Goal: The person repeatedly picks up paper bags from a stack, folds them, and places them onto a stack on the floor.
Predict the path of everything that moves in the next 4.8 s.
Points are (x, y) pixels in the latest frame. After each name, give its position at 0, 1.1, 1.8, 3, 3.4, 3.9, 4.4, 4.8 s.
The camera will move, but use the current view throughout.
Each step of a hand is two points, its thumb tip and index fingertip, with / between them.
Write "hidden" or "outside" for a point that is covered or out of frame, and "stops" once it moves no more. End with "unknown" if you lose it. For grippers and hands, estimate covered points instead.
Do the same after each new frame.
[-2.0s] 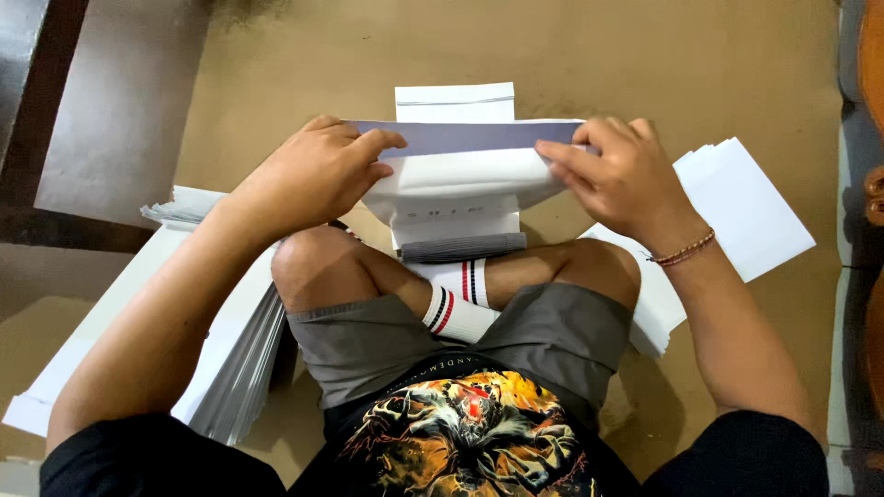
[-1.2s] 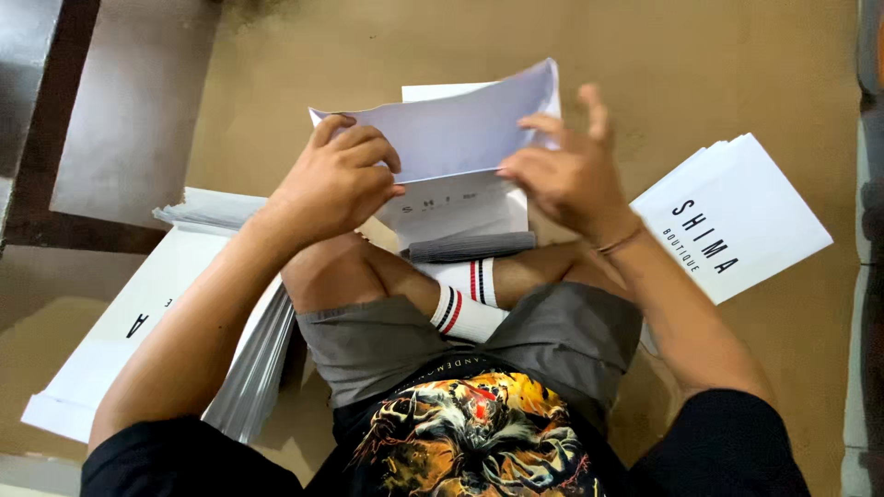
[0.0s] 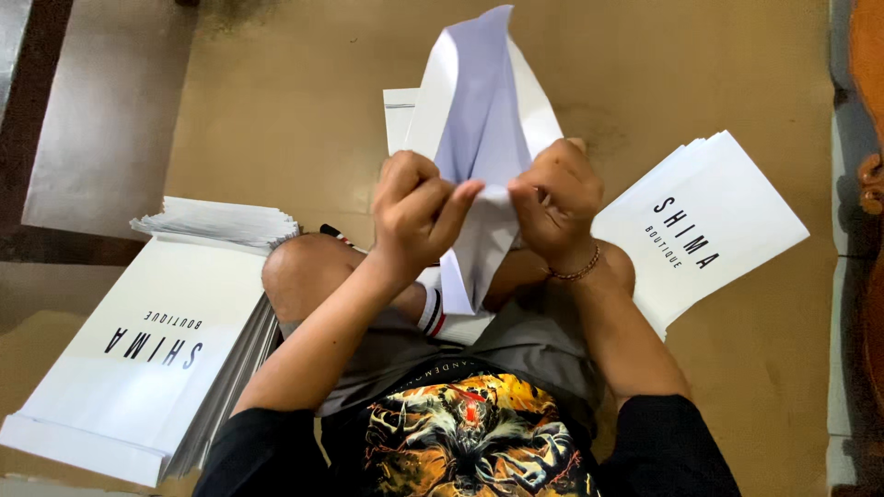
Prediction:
white SHIMA paper bag: (483, 159) (549, 160) (465, 136) (494, 141) (507, 153) (565, 203) (629, 197) (665, 138)
left hand: (475, 185)/(448, 208) (429, 112)/(431, 101) (417, 181)/(454, 164) (495, 173)/(462, 200) (509, 200)/(468, 213) (519, 215)/(531, 197) (451, 157)/(429, 159) (425, 99)/(423, 60)
right hand: (509, 181)/(514, 192) (591, 170)/(632, 186) (485, 218)/(528, 168) (499, 176)/(537, 201) (515, 183)/(555, 209) (510, 200)/(514, 183) (687, 206)/(684, 160) (739, 162)/(777, 150)

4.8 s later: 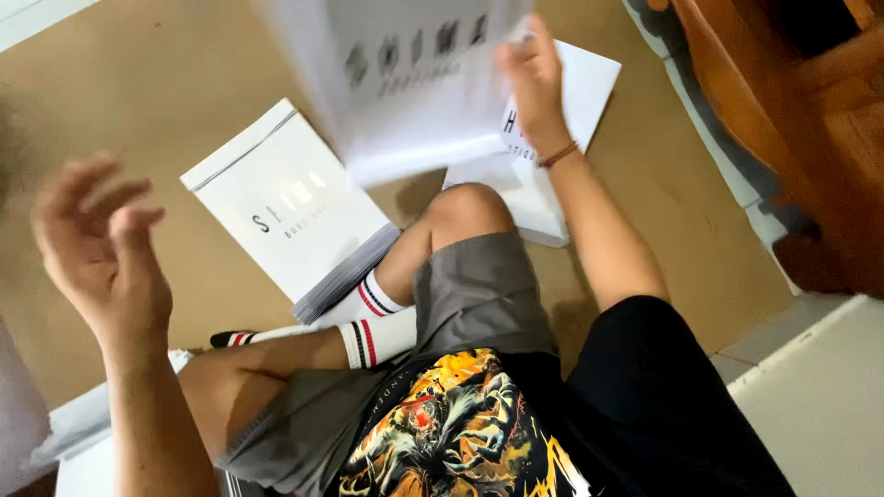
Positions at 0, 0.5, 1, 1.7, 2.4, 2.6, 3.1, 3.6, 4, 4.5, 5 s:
white SHIMA paper bag: (412, 76) (538, 129) (476, 155) stops
white SHIMA paper bag: (287, 207) (287, 207) (288, 193) (250, 271) (213, 283) (242, 280) (217, 255) (205, 258) (185, 263) (113, 248) (205, 239)
left hand: (124, 203)/(83, 171) (272, 249)/(238, 254) (259, 256)/(250, 249) (222, 261)/(216, 232) (141, 250)/(143, 197) (276, 301)/(273, 261) (152, 299)/(156, 269) (226, 285)/(208, 284) (204, 293)/(179, 316) (123, 261)/(158, 269) (268, 289)/(240, 269)
right hand: (504, 49)/(529, 18) (576, 162)/(592, 141) (458, 129)/(458, 94) (314, 206)/(270, 193) (318, 270)/(316, 275) (295, 264)/(312, 245) (354, 165)/(323, 186) (281, 237)/(249, 237) (266, 210)/(281, 204) (240, 256)/(178, 114) (299, 243)/(302, 219)

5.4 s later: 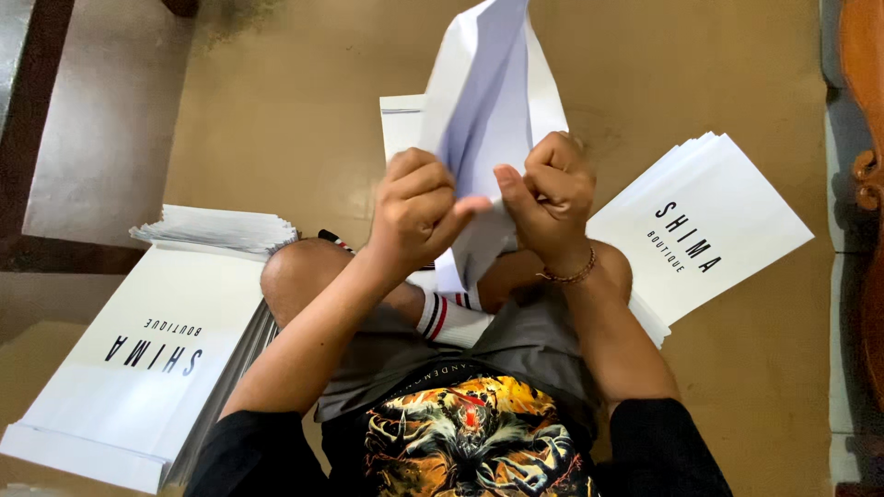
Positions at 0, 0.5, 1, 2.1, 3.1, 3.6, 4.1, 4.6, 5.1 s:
white SHIMA paper bag: (486, 152) (539, 159) (510, 170) (452, 176) (532, 239) (625, 147) (699, 241) stops
white SHIMA paper bag: (401, 131) (401, 131) (401, 131) (401, 131) (401, 131) (401, 131) (401, 131) (487, 160) (424, 217)
left hand: (487, 199)/(442, 218) (514, 201)/(501, 149) (397, 105)/(393, 91) (462, 202)/(433, 203) (438, 170)/(417, 175) (422, 128)/(397, 50) (412, 196)/(369, 185) (399, 201)/(392, 193) (417, 199)/(387, 131)
right hand: (499, 168)/(539, 209) (493, 191)/(508, 173) (552, 179)/(588, 188) (471, 209)/(499, 207) (625, 146)/(645, 166) (684, 150)/(702, 145) (723, 284)/(750, 276) (621, 182)/(643, 156) (496, 171)/(490, 148)

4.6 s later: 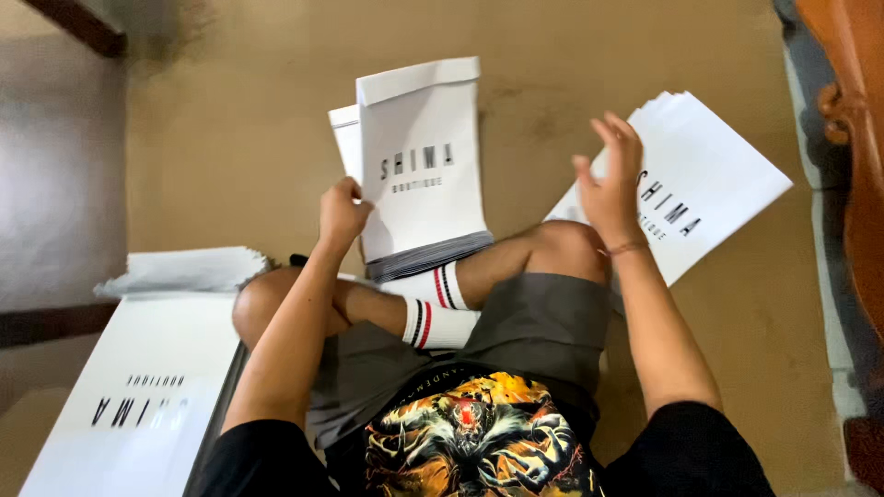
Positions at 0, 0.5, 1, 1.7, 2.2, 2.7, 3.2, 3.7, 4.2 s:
white SHIMA paper bag: (420, 160) (342, 232) (355, 249) (317, 273) (347, 233) (352, 222) (307, 223) (305, 206) (331, 227)
left hand: (366, 206)/(358, 199) (368, 207)/(325, 143) (358, 215)/(381, 164) (326, 171)/(337, 131) (353, 236)/(316, 212) (322, 191)/(340, 167) (377, 222)/(362, 223) (360, 191)/(359, 196) (374, 167)/(377, 208)
right hand: (578, 154)/(596, 124) (446, 164)/(435, 142) (469, 175)/(444, 166) (458, 262)/(459, 253) (480, 195)/(520, 177) (482, 189)/(478, 150) (396, 210)/(383, 206) (437, 173)/(424, 170) (423, 270)/(447, 204)

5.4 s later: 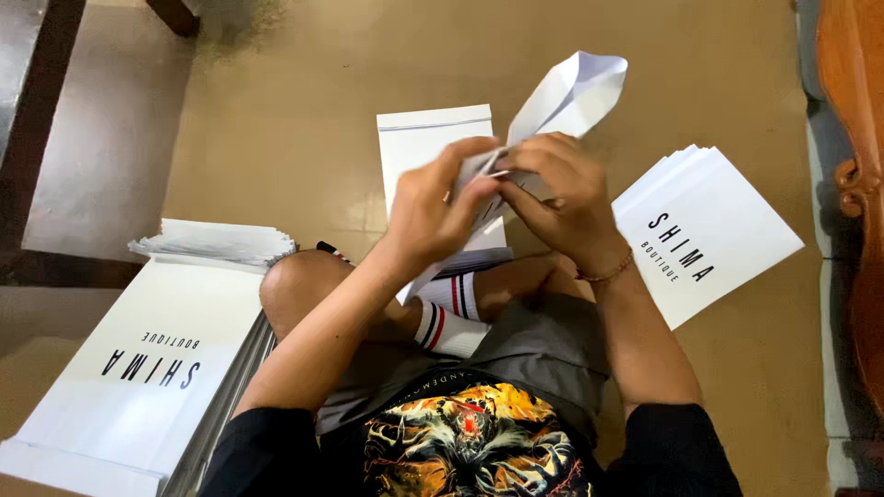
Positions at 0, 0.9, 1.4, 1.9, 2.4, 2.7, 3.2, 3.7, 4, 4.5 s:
white SHIMA paper bag: (504, 166) (469, 158) (450, 199) (469, 192) (514, 219) (504, 225) (571, 156) (717, 241) (691, 239) (691, 239)
white SHIMA paper bag: (428, 149) (428, 149) (428, 149) (428, 149) (428, 149) (428, 149) (428, 149) (428, 149) (502, 186) (512, 183)
left hand: (497, 183)/(490, 139) (417, 184)/(432, 209) (462, 218)/(457, 184) (490, 249)/(437, 230) (508, 221)/(507, 211) (445, 184)/(431, 186) (395, 119)/(369, 41) (401, 212)/(369, 194) (391, 217)/(374, 200) (396, 223)/(389, 211)
right hand: (486, 178)/(495, 166) (517, 233)/(534, 141) (473, 205)/(510, 178) (486, 211)/(529, 233) (497, 215)/(499, 190) (604, 164)/(656, 177) (634, 158)/(663, 140) (725, 271)/(762, 263) (722, 287)/(781, 294) (517, 171)/(524, 105)

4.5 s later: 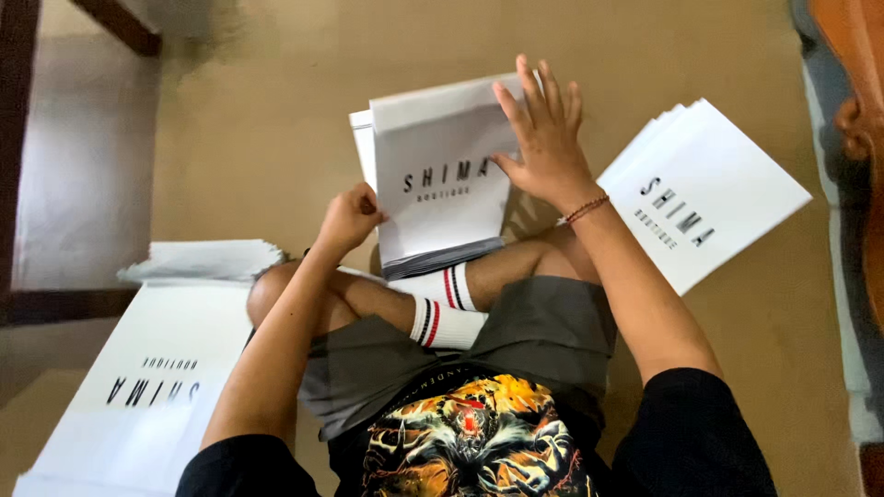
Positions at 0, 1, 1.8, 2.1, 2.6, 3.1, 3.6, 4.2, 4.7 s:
white SHIMA paper bag: (442, 177) (382, 218) (397, 192) (393, 193) (371, 179) (370, 162) (420, 188) (435, 165) (459, 156)
left hand: (383, 220)/(375, 208) (366, 167)/(368, 165) (335, 194)/(347, 181) (359, 212)/(367, 184) (382, 211)/(357, 213) (390, 181)/(409, 190) (384, 233)/(392, 204) (435, 201)/(408, 214) (452, 181)/(444, 142)
right hand: (497, 153)/(493, 83) (465, 236)/(471, 231) (521, 168)/(509, 159) (494, 184)/(504, 158) (413, 186)/(417, 194) (424, 191)/(447, 195) (485, 236)/(496, 209) (442, 171)/(494, 197) (448, 183)/(456, 168)

